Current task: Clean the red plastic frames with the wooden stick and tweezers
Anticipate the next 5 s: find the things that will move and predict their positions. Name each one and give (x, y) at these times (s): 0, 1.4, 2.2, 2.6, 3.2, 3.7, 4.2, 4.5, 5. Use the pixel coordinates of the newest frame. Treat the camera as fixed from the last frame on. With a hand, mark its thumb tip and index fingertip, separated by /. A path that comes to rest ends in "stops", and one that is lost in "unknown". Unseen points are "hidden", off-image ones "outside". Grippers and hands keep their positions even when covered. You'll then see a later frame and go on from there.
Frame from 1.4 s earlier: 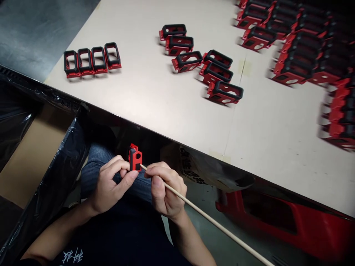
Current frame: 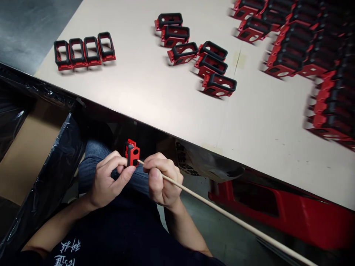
long pointed wooden stick: (225, 213) (215, 183) (195, 224) (198, 223) (193, 221) (176, 209) (163, 208) (174, 209) (171, 218)
right hand: (149, 168)/(140, 168) (146, 164)/(140, 170) (141, 169)/(134, 167) (146, 174)/(137, 170) (145, 172)/(137, 167) (148, 174)/(144, 159) (147, 179)/(140, 160) (155, 173)/(150, 155) (150, 179)/(141, 160)

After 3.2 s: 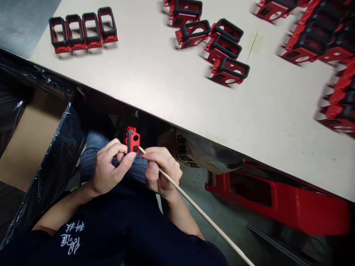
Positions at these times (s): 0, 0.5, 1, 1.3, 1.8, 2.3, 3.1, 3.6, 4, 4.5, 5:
red and black plastic frame: (133, 141) (132, 142) (130, 140) (131, 140) (129, 141) (128, 141) (132, 145) (135, 130) (137, 130) (139, 132) (136, 129)
long pointed wooden stick: (196, 207) (179, 196) (166, 195) (177, 196) (174, 204) (172, 204) (220, 203) (171, 180) (175, 179) (180, 180) (174, 179)
left hand: (132, 151)/(128, 161) (131, 152)/(126, 163) (130, 151)/(125, 162) (132, 150)/(126, 162) (129, 150)/(126, 162) (128, 150)/(126, 160) (133, 156)/(127, 168) (127, 136)/(124, 148) (129, 133)/(123, 147) (134, 132)/(122, 151) (138, 128)/(115, 145)
right hand: (148, 162)/(140, 156) (151, 164)/(148, 148) (150, 168)/(143, 149) (158, 163)/(154, 143) (153, 168)/(144, 149) (151, 168)/(142, 150) (166, 159)/(157, 152) (143, 136)/(135, 143) (141, 132)/(137, 144) (143, 133)/(140, 146) (139, 133)/(138, 147)

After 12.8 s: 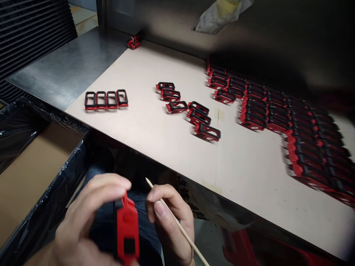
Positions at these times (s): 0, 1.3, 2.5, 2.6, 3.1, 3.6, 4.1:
red and black plastic frame: (126, 231) (122, 197) stops
long pointed wooden stick: (177, 222) (202, 249) (208, 216) (207, 218) (219, 235) (232, 257) (212, 261)
left hand: (140, 265)/(121, 196) (125, 204)/(120, 177) (129, 208)/(121, 177) (128, 207)/(120, 178) (127, 209)/(120, 180) (125, 207)/(121, 179) (125, 206)/(121, 179)
right hand: (157, 200)/(142, 199) (145, 215)/(136, 210) (153, 206)/(145, 212) (148, 208)/(142, 213) (146, 211)/(138, 215) (145, 214)/(136, 210) (145, 216)/(136, 214)

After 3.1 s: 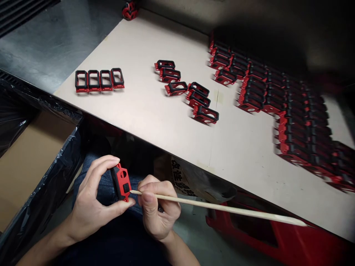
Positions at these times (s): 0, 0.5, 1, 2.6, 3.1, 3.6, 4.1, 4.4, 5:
red and black plastic frame: (121, 183) (121, 182) (121, 182) (129, 192) (121, 181) stops
long pointed wooden stick: (217, 208) (229, 226) (210, 230) (147, 214) (232, 225) (207, 226) (209, 227) (197, 224) (227, 222)
left hand: (126, 190)/(118, 164) (124, 189)/(119, 163) (124, 188)/(119, 163) (138, 211)/(126, 166) (130, 190)/(118, 161) (126, 185)/(114, 161) stops
right hand: (145, 191)/(137, 195) (145, 194)/(136, 191) (144, 196)/(135, 194) (172, 247)/(134, 215) (158, 198)/(147, 195) (147, 198)/(140, 191) (146, 195)/(138, 193) (146, 188)/(139, 188) (141, 188)/(137, 190)

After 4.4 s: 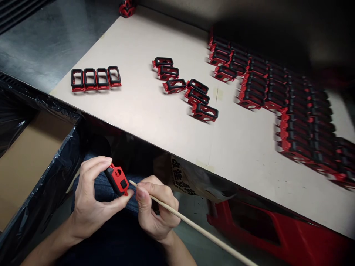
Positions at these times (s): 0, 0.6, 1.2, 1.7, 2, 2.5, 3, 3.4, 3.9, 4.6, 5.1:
red and black plastic frame: (117, 180) (117, 180) (117, 181) (121, 189) (120, 184) (119, 180) (120, 178) (122, 179) (123, 177) (119, 189) (116, 191)
long pointed wooden stick: (193, 224) (224, 222) (185, 231) (185, 230) (185, 230) (184, 228) (167, 215) (165, 215) (171, 214) (153, 222) (159, 217)
left hand: (123, 182)/(112, 161) (123, 183)/(112, 162) (126, 189)/(115, 161) (131, 198)/(117, 166) (127, 192)/(117, 163) (125, 188)/(117, 159) (126, 188)/(117, 158) (127, 187)/(122, 160) (130, 188)/(123, 157) (111, 201)/(127, 168) (118, 217)/(120, 165)
right hand: (142, 187)/(135, 187) (138, 187)/(133, 189) (153, 215)/(139, 196) unknown

